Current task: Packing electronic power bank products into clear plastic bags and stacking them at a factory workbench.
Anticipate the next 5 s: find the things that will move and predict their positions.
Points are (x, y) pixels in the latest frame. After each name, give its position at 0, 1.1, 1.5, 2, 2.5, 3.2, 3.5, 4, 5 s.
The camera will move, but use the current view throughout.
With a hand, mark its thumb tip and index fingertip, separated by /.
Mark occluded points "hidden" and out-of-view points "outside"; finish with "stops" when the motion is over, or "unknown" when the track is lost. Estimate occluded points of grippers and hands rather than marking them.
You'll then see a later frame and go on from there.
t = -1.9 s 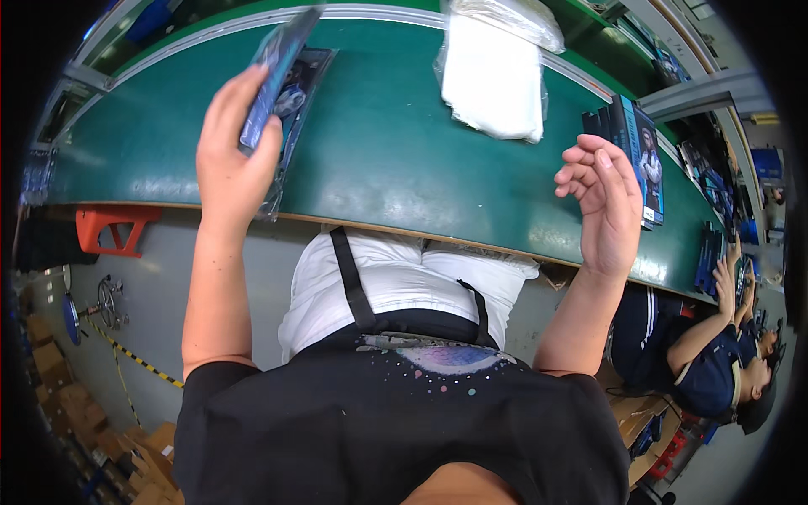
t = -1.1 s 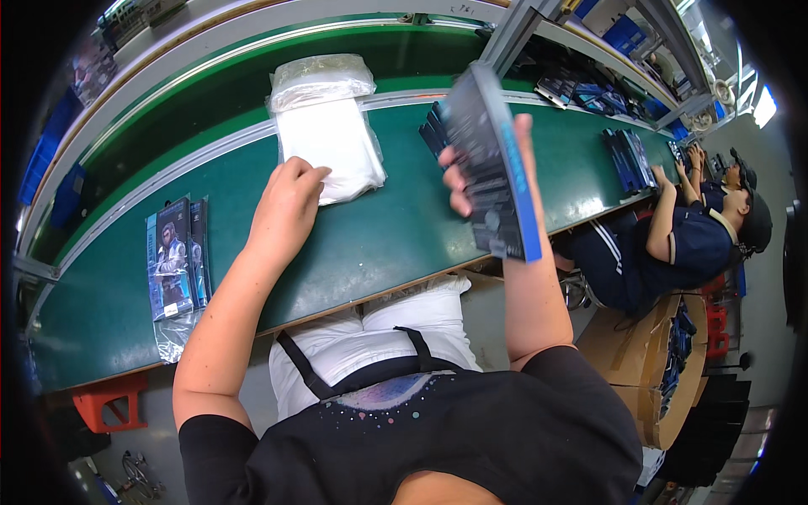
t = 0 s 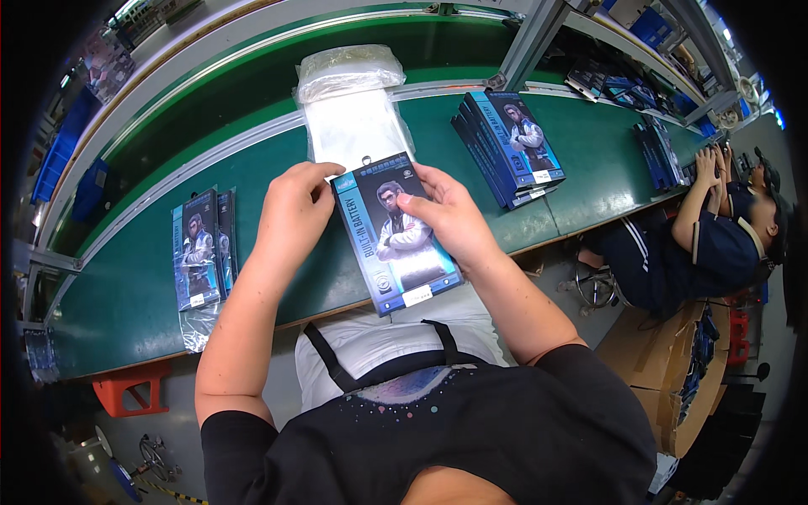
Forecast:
blue battery box: (396, 234) (461, 179) (337, 216) (291, 241) (244, 234) (190, 260) stops
blue battery box: (520, 139) (520, 139) (520, 139) (520, 139) (520, 139) (507, 122) (503, 119) (424, 266) (402, 230)
clear plastic bag: (357, 136) (444, 197) (333, 224) (287, 247) (240, 243) (191, 275) stops
clear plastic bag: hidden (342, 148) (342, 148) (342, 148) (342, 148) (342, 148) (342, 148) (346, 147) (359, 156)
left hand: (325, 188)/(337, 171) (346, 219)/(399, 234) (293, 263)/(294, 255) (245, 304)/(232, 253) (225, 303)/(203, 258) (224, 224)/(163, 206) (340, 206)/(349, 174) (343, 187)/(349, 174) (340, 222)/(347, 172)
right hand: (399, 196)/(398, 171) (465, 209)/(459, 179) (391, 248)/(372, 211) (381, 197)/(366, 174) (389, 177)/(380, 174) (484, 129)/(531, 94) (498, 117)/(518, 85) (430, 214)/(399, 192) (410, 197)/(416, 188)

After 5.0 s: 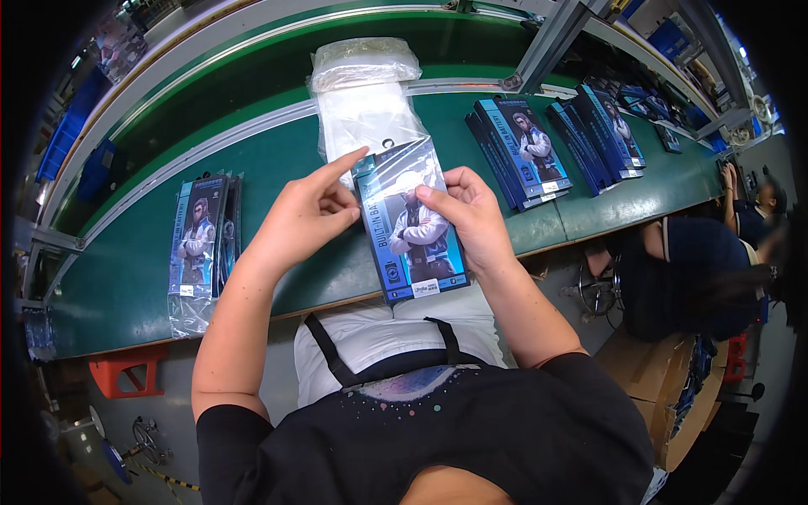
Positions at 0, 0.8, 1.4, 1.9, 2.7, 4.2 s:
blue battery box: (412, 222) (357, 120) (359, 161) (325, 151) (321, 173) (189, 233)
blue battery box: (526, 148) (526, 148) (526, 148) (526, 148) (526, 148) (471, 155)
clear plastic bag: (376, 145) (364, 160) (351, 200) (320, 188) (314, 197) (189, 249)
left hand: (351, 211)/(360, 162) (393, 243)/(430, 235) (315, 197)/(345, 184) (285, 188)/(310, 170) (274, 225)/(295, 181) (349, 188)/(364, 172)
right hand: (422, 191)/(428, 182) (465, 186)/(466, 136) (447, 197)/(426, 189) (360, 283)/(356, 298) (422, 206)/(413, 196) (462, 155)/(509, 104)

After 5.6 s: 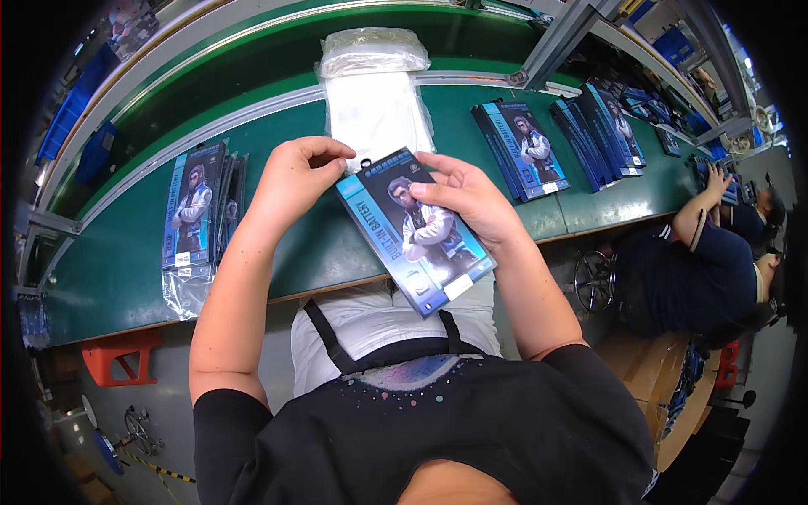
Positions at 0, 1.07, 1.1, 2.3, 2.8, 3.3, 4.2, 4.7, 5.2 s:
blue battery box: (414, 232) (359, 184) (359, 154) (268, 192) (189, 205) stops
blue battery box: (525, 149) (525, 149) (525, 149) (525, 149) (525, 149) (489, 147) (409, 227) (416, 212) (412, 196)
clear plastic bag: (376, 121) (342, 154) (352, 137) (264, 204) (188, 220) stops
left hand: (341, 164)/(346, 157) (321, 151)/(346, 146) (344, 163)/(366, 153) (219, 270)/(213, 191) (210, 225)/(194, 194) (358, 182)/(369, 167) (357, 162)/(363, 153) (337, 164)/(344, 152) (352, 173)/(351, 153)
right hand: (417, 189)/(409, 164) (402, 248)/(403, 143) (403, 230)/(411, 129) (450, 140)/(448, 147) (511, 136)/(553, 117) (466, 158)/(522, 124) (417, 191)/(389, 171) (423, 182)/(420, 148) (429, 173)/(438, 178)

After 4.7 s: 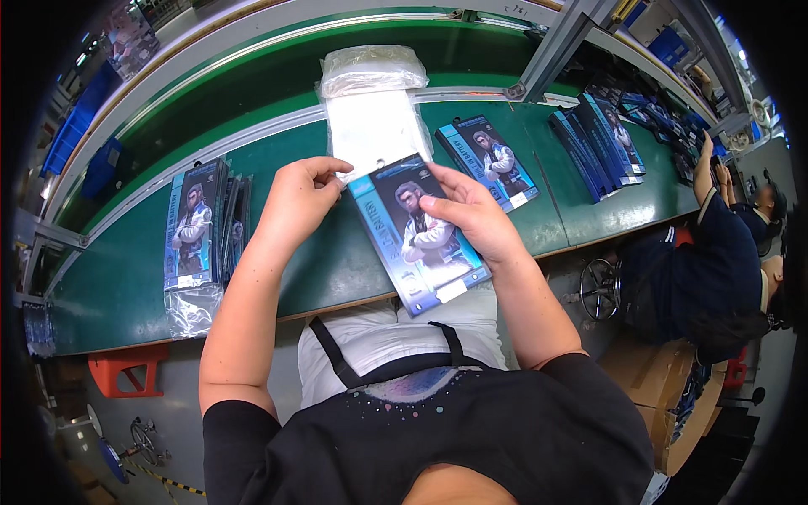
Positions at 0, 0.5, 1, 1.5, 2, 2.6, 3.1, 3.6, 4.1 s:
blue battery box: (417, 234) (413, 220) (362, 192) (439, 213) (347, 147) (383, 198) (231, 181) (188, 218) (188, 218)
blue battery box: (490, 160) (490, 160) (490, 160) (490, 160) (490, 160) (490, 160) (490, 160) (477, 159) (513, 183)
clear plastic bag: (375, 134) (385, 155) (349, 165) (432, 217) (347, 175) (373, 210) (227, 196) (184, 235) (184, 235)
left hand: (340, 185)/(347, 172) (354, 194)/(353, 173) (354, 177)/(370, 165) (360, 210)/(401, 213) (302, 181)/(337, 157) (318, 255)/(344, 197) (206, 273)/(186, 209) (232, 223)/(201, 191) (362, 181)/(374, 168)
right hand: (424, 201)/(421, 167) (430, 193)/(439, 197) (402, 248)/(415, 145) (379, 279)/(348, 260) (390, 251)/(386, 260) (472, 171)/(475, 149) (509, 129)/(497, 140) (466, 179)/(508, 142) (529, 166)/(475, 170)

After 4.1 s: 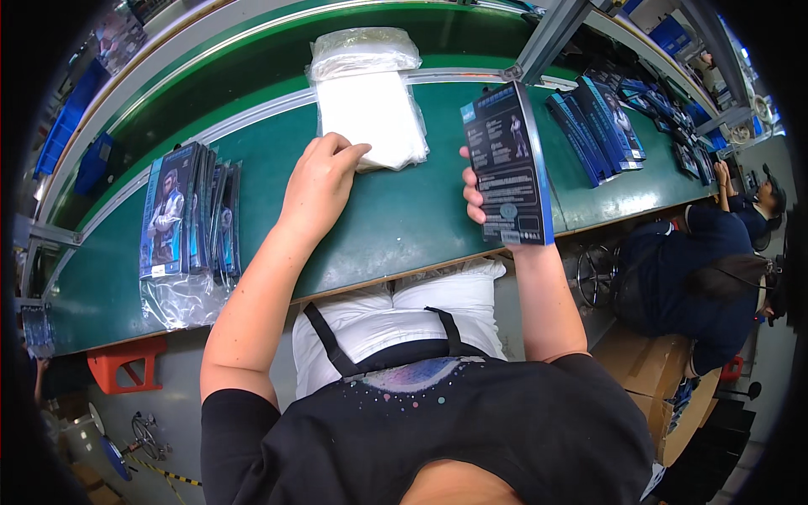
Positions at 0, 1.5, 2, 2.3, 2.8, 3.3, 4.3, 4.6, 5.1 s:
blue battery box: (508, 164) (403, 218) (374, 230) (369, 156) (447, 192) (361, 206) (170, 211) (166, 212) (159, 209)
clear plastic bag: (370, 120) (371, 114) (351, 160) (361, 125) (448, 198) (354, 215) (170, 231) (169, 230) (160, 225)
left hand: (352, 165)/(364, 150) (334, 164)/(342, 153) (337, 163)/(350, 161) (357, 160)/(374, 153) (381, 202)/(407, 187) (291, 252)/(304, 179) (146, 184)/(170, 192) (148, 187)/(167, 189) (74, 277)/(66, 229)
right hand: (524, 147)/(468, 151) (409, 187)/(413, 147) (388, 217)/(403, 214) (410, 231)/(425, 124) (370, 284)/(346, 265) (484, 131)/(469, 137) (191, 181)/(237, 175) (177, 165)/(226, 170) (533, 62)/(517, 61)

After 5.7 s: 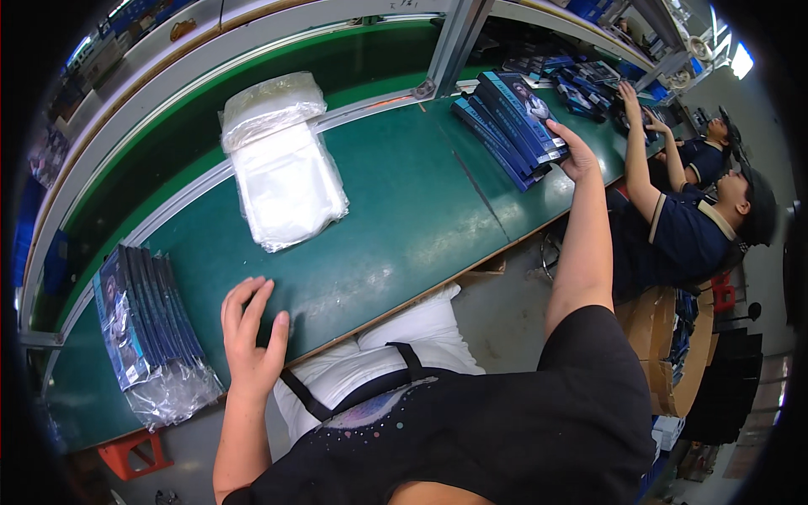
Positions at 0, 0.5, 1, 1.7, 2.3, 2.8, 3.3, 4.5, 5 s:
blue battery box: (525, 114) (483, 126) (480, 115) (336, 275) (335, 279) (328, 280) (276, 208) (74, 343) (110, 305)
clear plastic bag: (289, 187) (289, 187) (287, 187) (283, 174) (280, 179) (294, 212) (265, 198) (80, 348) (114, 321)
stack of blue battery boxes: (509, 129) (460, 158) stops
left hand: (281, 315)/(271, 286) (277, 240)/(283, 226) (274, 235)/(282, 210) (266, 231)/(268, 224) (260, 246)/(266, 229) (267, 255)/(264, 232) (288, 272)/(312, 244) (111, 398)/(66, 355) (152, 316)/(141, 283)
right hand: (550, 122)/(540, 125) (509, 129)/(541, 118) (490, 125)/(492, 98) (337, 240)/(309, 219) (338, 246)/(332, 209) (343, 253)/(360, 260) (335, 294)/(333, 185) (388, 185)/(376, 194) (456, 107)/(500, 89)

